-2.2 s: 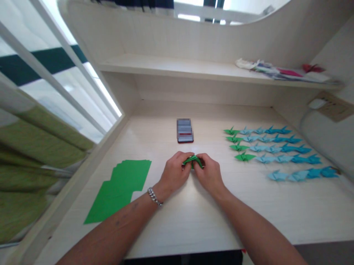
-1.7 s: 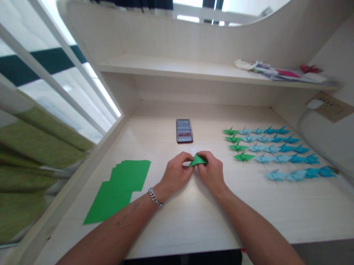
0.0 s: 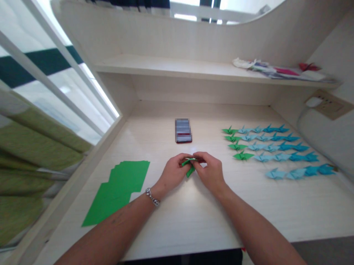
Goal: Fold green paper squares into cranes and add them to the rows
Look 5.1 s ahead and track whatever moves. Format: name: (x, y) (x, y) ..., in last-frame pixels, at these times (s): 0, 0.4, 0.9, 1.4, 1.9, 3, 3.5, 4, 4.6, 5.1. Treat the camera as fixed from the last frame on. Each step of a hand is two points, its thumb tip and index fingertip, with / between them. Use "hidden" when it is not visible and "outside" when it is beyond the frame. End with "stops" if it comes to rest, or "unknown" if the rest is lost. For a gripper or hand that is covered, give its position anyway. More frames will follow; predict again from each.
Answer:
left hand: (191, 165)/(195, 158) (191, 164)/(192, 158) (188, 159)/(190, 156) (189, 162)/(193, 158) (190, 164)/(195, 158) (190, 164)/(194, 164) (192, 167)/(193, 170) (192, 170)/(191, 174) (191, 164)/(191, 169) (191, 162)/(193, 158)

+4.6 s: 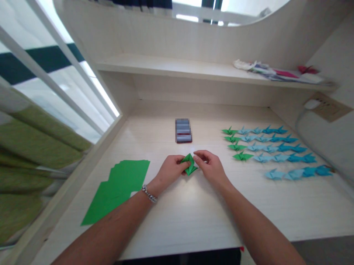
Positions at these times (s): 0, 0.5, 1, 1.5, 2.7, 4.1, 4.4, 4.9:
partly folded green origami paper: (190, 165) (190, 166) (193, 160) (194, 161) (194, 166) (193, 171) stops
left hand: (191, 164)/(191, 169) (191, 162)/(193, 158) (188, 157)/(193, 153) (188, 159)/(193, 155) (192, 164)/(193, 161) (195, 167)/(195, 167) stops
right hand: (195, 159)/(193, 156) (193, 162)/(191, 160) (196, 158)/(195, 156) (195, 159)/(194, 158) (194, 163)/(194, 163) (196, 161)/(193, 158) stops

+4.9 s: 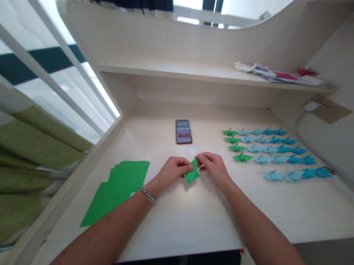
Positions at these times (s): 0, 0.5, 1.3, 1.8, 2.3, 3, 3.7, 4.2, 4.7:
partly folded green origami paper: (192, 172) (193, 175) (191, 166) (192, 161) (191, 162) (192, 167) (191, 161) (193, 164) (196, 165)
left hand: (194, 168)/(194, 170) (195, 170)/(195, 172) (192, 161)/(192, 161) (195, 164)/(193, 157) (197, 172)/(195, 158) (190, 164)/(191, 161) (195, 168)/(192, 164) (195, 169)/(192, 176) (195, 169)/(192, 178)

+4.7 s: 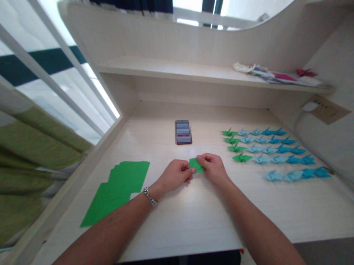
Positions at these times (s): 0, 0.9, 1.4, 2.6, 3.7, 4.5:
partly folded green origami paper: (196, 165) (191, 157) (192, 159) (190, 159) (187, 166) (187, 163)
left hand: (195, 170)/(191, 179) (187, 155)/(186, 155) (191, 158)/(187, 155) (188, 159)/(188, 153) (192, 167)/(193, 159) (191, 164)/(191, 162)
right hand: (197, 157)/(197, 162) (196, 160)/(195, 157) (194, 162)/(191, 158) (197, 163)/(191, 156) (193, 163)/(194, 160) (194, 161)/(193, 161)

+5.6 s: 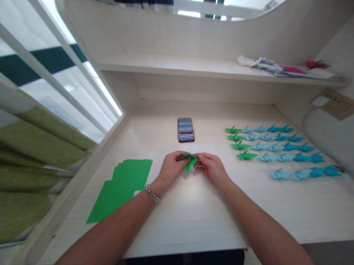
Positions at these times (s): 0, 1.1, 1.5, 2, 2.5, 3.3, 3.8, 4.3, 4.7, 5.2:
partly folded green origami paper: (190, 161) (189, 160) (190, 164) (191, 163) (190, 165) (191, 162) (193, 164) (192, 164) (192, 166) (194, 170)
left hand: (192, 159)/(193, 157) (193, 161)/(195, 157) (192, 162)/(191, 157) (194, 159)/(191, 157) (194, 164)/(194, 159) (198, 166)/(198, 155) (196, 160)/(197, 157) (196, 161)/(198, 161) (197, 162)/(196, 167) (198, 166)/(195, 175)
right hand: (199, 155)/(193, 157) (196, 158)/(192, 156) (197, 163)/(194, 159) (199, 156)/(195, 159) (194, 163)/(191, 159) (197, 159)/(195, 158) stops

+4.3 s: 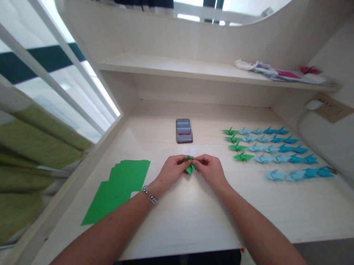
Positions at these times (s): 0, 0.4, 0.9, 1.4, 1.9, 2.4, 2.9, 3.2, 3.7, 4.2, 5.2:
left hand: (194, 162)/(196, 162) (195, 163)/(194, 168) (195, 167)/(193, 176) (193, 161)/(193, 168) (192, 160)/(195, 160) (189, 160)/(189, 152) (188, 160)/(188, 152) (189, 159)/(187, 152) (191, 161)/(189, 153) (192, 163)/(194, 152) (191, 158)/(197, 155)
right hand: (194, 162)/(192, 162) (195, 161)/(192, 157) (195, 161)/(192, 159) (197, 157)/(194, 157) (195, 162)/(192, 160) (190, 162)/(193, 162) (188, 166)/(189, 169) (187, 167)/(189, 168) (194, 161)/(193, 155) stops

